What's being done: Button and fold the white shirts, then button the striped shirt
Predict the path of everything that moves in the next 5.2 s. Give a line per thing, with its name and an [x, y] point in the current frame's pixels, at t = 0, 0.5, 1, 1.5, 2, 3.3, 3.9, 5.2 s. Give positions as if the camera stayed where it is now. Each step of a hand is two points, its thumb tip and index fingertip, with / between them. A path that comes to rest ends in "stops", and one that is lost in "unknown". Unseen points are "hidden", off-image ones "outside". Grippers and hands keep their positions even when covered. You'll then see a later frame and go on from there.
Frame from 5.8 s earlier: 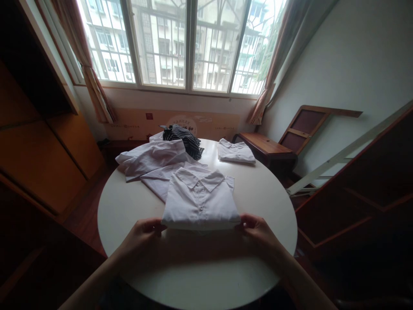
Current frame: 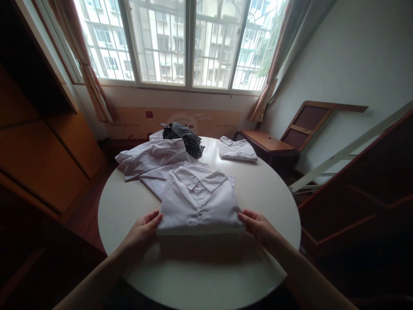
white collared shirt: [200, 201] [200, 205] [200, 205] [200, 205] [200, 203] [201, 211] stops
left hand: [167, 216]/[168, 213] [164, 208]/[161, 197] [194, 206]/[189, 189] [193, 186]/[192, 176] [169, 195]/[168, 194] [163, 234]/[162, 234] [165, 252]/[163, 241] [163, 234]/[163, 233]
right hand: [240, 215]/[238, 219] [238, 208]/[240, 199] [203, 207]/[204, 189] [203, 188]/[203, 178] [225, 194]/[227, 195] [238, 218]/[240, 224] [249, 225]/[245, 228] [244, 219]/[243, 226]

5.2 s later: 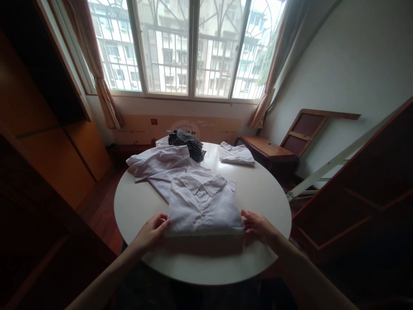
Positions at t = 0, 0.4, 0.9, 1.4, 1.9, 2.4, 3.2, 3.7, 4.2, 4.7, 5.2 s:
white collared shirt: [203, 206] [203, 206] [209, 207] [215, 205] [214, 211] [214, 207] [213, 208] [219, 192] [251, 170] [241, 166] [245, 167]
left hand: [172, 221]/[171, 222] [173, 210]/[170, 210] [187, 207]/[190, 203] [187, 191]/[192, 189] [194, 201]/[192, 195] [193, 203]/[192, 196] [193, 202]/[193, 199] [209, 185]/[206, 171] [232, 155]/[235, 148] [222, 165]/[218, 162] [224, 165]/[221, 167]
right hand: [240, 211]/[240, 218] [229, 201]/[228, 206] [234, 197]/[226, 194] [247, 192]/[238, 187] [238, 197]/[230, 198] [243, 164]/[239, 158] [243, 174]/[239, 177] [253, 199]/[245, 211] [270, 172]/[262, 174] [258, 168]/[258, 173] [265, 172]/[267, 170]

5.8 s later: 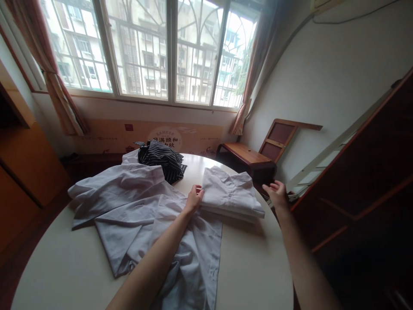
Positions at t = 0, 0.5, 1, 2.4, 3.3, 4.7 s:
white collared shirt: [230, 191] [227, 191] [229, 195] [220, 172] [221, 183] [221, 183]
folded white shirt: [230, 214] [230, 214] hidden [217, 186] [221, 193] [221, 193]
crumpled white shirt: [153, 222] [153, 222] [153, 222] [153, 222] [153, 240] [173, 223]
left hand: [203, 190]/[202, 188] [201, 191]/[203, 189] [202, 191]/[202, 185] [189, 188]/[190, 185] [146, 199]/[139, 186] [126, 210]/[134, 210]
right hand: [265, 183]/[274, 179] [222, 185]/[222, 180] [215, 197]/[218, 189] [215, 181]/[216, 175] [200, 203]/[204, 211] [222, 189]/[232, 174]

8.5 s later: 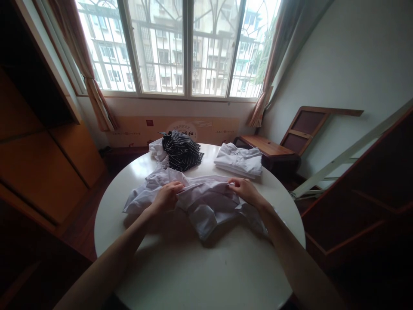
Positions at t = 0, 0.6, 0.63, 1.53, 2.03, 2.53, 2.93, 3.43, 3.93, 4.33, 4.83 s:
crumpled white shirt: [201, 198] [198, 196] [198, 196] [201, 194] [199, 200] [200, 199] [199, 199] [202, 187] [210, 184] [188, 233] [186, 228]
left hand: [182, 193]/[184, 196] [162, 172]/[161, 170] [161, 172]/[161, 168] [203, 205]/[198, 201] [182, 183]/[179, 186] [187, 180]/[182, 185] [203, 197]/[202, 198] [194, 195]/[189, 173] [169, 210]/[172, 206] [147, 187]/[150, 186] [128, 200]/[135, 203]
right hand: [228, 187]/[228, 187] [227, 184]/[227, 181] [228, 184]/[228, 181] [242, 186]/[241, 178] [227, 195]/[218, 187] [222, 183]/[218, 173] [208, 204]/[205, 192] [229, 154]/[232, 153] [256, 103]/[258, 110] [225, 113]/[227, 106] [247, 187]/[245, 188]

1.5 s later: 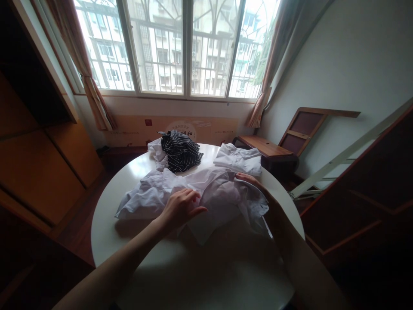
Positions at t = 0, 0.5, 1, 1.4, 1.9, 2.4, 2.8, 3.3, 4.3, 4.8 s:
crumpled white shirt: [200, 195] [199, 202] [200, 200] [199, 200] [202, 188] [210, 185] [188, 236] [185, 230] [190, 229] [186, 249]
left hand: [202, 207]/[198, 202] [181, 184]/[178, 187] [186, 181]/[182, 186] [203, 199]/[202, 199] [194, 197]/[189, 174] [168, 211]/[171, 207] [146, 189]/[149, 187] [126, 201]/[133, 204] unknown
right hand: [242, 187]/[241, 179] [227, 196]/[218, 188] [222, 184]/[218, 173] [208, 206]/[205, 193] [229, 155]/[232, 154] [257, 103]/[260, 110] [226, 113]/[228, 106] [247, 188]/[245, 188] [277, 188]/[286, 189] [223, 220]/[227, 219]

